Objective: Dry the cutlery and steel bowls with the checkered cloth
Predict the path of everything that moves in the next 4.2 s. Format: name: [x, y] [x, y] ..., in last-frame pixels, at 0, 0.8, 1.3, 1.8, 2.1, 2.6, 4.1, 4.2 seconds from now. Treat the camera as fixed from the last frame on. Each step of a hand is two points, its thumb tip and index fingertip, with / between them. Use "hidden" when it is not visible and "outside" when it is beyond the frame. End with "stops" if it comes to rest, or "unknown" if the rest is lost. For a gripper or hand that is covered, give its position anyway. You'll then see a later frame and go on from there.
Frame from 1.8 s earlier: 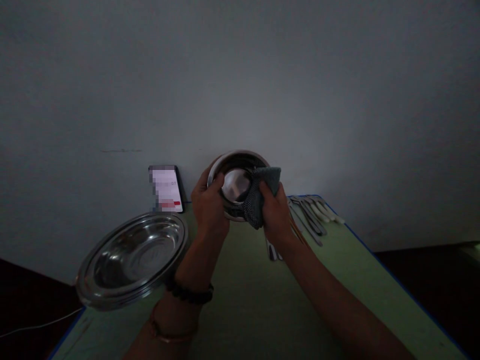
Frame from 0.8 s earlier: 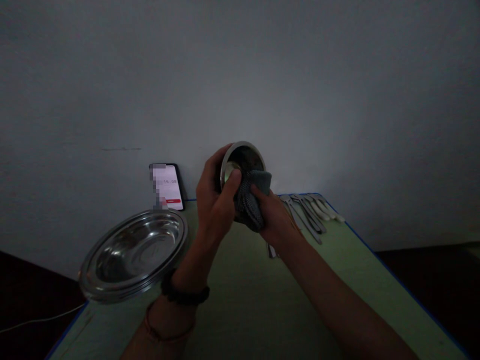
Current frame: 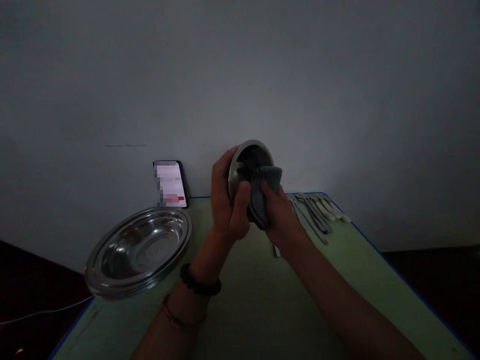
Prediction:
small steel bowl: [251, 178] [244, 186] [239, 191] [250, 179] [238, 202] [253, 179] [242, 219] [240, 214]
gray checkered cloth: [263, 194] [268, 184] [267, 182] [260, 194] [263, 188] hidden [254, 191] [255, 184]
left hand: [255, 187]/[242, 151] [241, 182]/[245, 142] [236, 180]/[246, 147] [247, 182]/[239, 147] [233, 175]/[245, 151] [252, 192]/[244, 147] [236, 209]/[236, 216] [233, 201]/[237, 208]
right hand: [264, 178]/[261, 176] [270, 170]/[266, 170] [263, 173]/[267, 176] [261, 178]/[256, 177] [258, 178]/[259, 178] unknown

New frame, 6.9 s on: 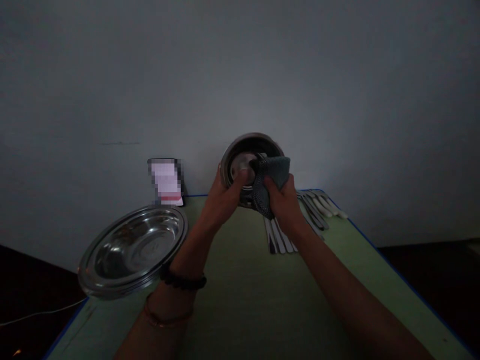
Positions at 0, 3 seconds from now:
small steel bowl: [251, 171] [236, 169]
gray checkered cloth: [269, 182] [240, 187]
left hand: [247, 169]/[241, 155] [212, 146]/[227, 147]
right hand: [267, 176]/[274, 176] [241, 196]/[234, 184]

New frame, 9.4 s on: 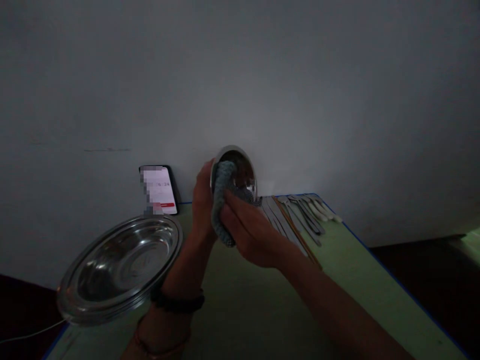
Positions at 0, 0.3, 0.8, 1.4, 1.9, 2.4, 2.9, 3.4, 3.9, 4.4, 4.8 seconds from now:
small steel bowl: [235, 181] [235, 197] [225, 192] [227, 190] [213, 170] [197, 168] [182, 157] [216, 170] [240, 173] [229, 195] [247, 169]
gray checkered cloth: [226, 200] [238, 199] [240, 201] [242, 185] [204, 185] [205, 187] [212, 178] [237, 176] [257, 167] [245, 178] [262, 170]
left hand: [215, 169]/[217, 165] [222, 174]/[229, 174] [207, 169]/[221, 174] [218, 185]/[225, 172] [192, 162]/[200, 154] [164, 141]/[196, 157] [146, 153]/[171, 148] [213, 195]/[199, 152] [230, 173]/[221, 143] [220, 184]/[223, 162] [245, 182]/[216, 149]
right hand: [218, 211]/[204, 181] [227, 219]/[215, 195] [233, 216]/[227, 195] [243, 166]/[217, 170] [198, 200]/[193, 185] [206, 208]/[194, 196] [219, 188]/[219, 184] [235, 176]/[233, 179] [260, 170]/[265, 174] [254, 174]/[257, 174] [265, 166]/[271, 170]

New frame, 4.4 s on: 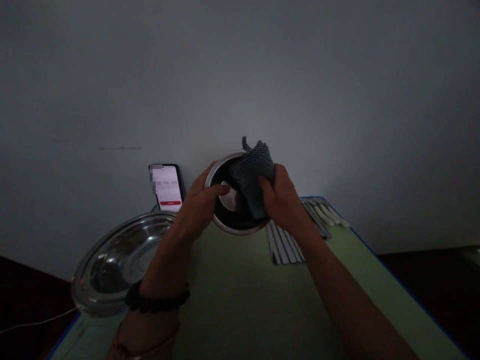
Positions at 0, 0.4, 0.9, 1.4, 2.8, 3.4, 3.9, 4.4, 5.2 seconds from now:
small steel bowl: [238, 194] [257, 169] [239, 193] [241, 179] [244, 176] [240, 173] [237, 195] stops
gray checkered cloth: [253, 178] [271, 171] [256, 178] [261, 177] [264, 177] [260, 178] [254, 182] [254, 187] [252, 189]
left hand: [229, 183]/[232, 161] [255, 182]/[227, 149] [239, 188]/[236, 154] [242, 183]/[229, 149] [241, 177]/[228, 144] [244, 181]/[220, 140] [234, 189]/[231, 148] [223, 195]/[234, 159] [218, 193]/[229, 159]
right hand: [263, 174]/[265, 174] [274, 167]/[279, 171] [267, 172]/[269, 173] [270, 173]/[274, 174] [272, 171]/[277, 170] [267, 172]/[273, 168] [264, 172]/[268, 174] [260, 177]/[266, 179] [258, 179]/[265, 179]

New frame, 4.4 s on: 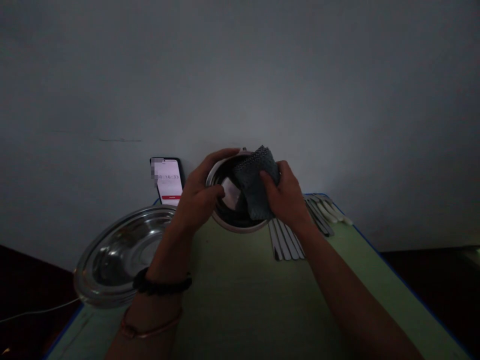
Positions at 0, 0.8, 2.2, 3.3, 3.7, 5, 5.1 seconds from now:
small steel bowl: [239, 192] [237, 191] [236, 206] [236, 209] [236, 209] [251, 163] [254, 170]
gray checkered cloth: [257, 182] [255, 184] [249, 193] [249, 195] [249, 195] [253, 185] [257, 185]
left hand: [225, 189]/[237, 152] [221, 187]/[232, 152] [228, 190]/[241, 167] [226, 190]/[241, 170] [228, 189]/[241, 170] [242, 179]/[238, 146] [238, 184]/[244, 149]
right hand: [263, 172]/[270, 174] [261, 174]/[268, 174] [252, 182]/[260, 182] [250, 183]/[260, 185] [250, 184]/[260, 185] [251, 182]/[249, 186] [256, 180]/[254, 183]

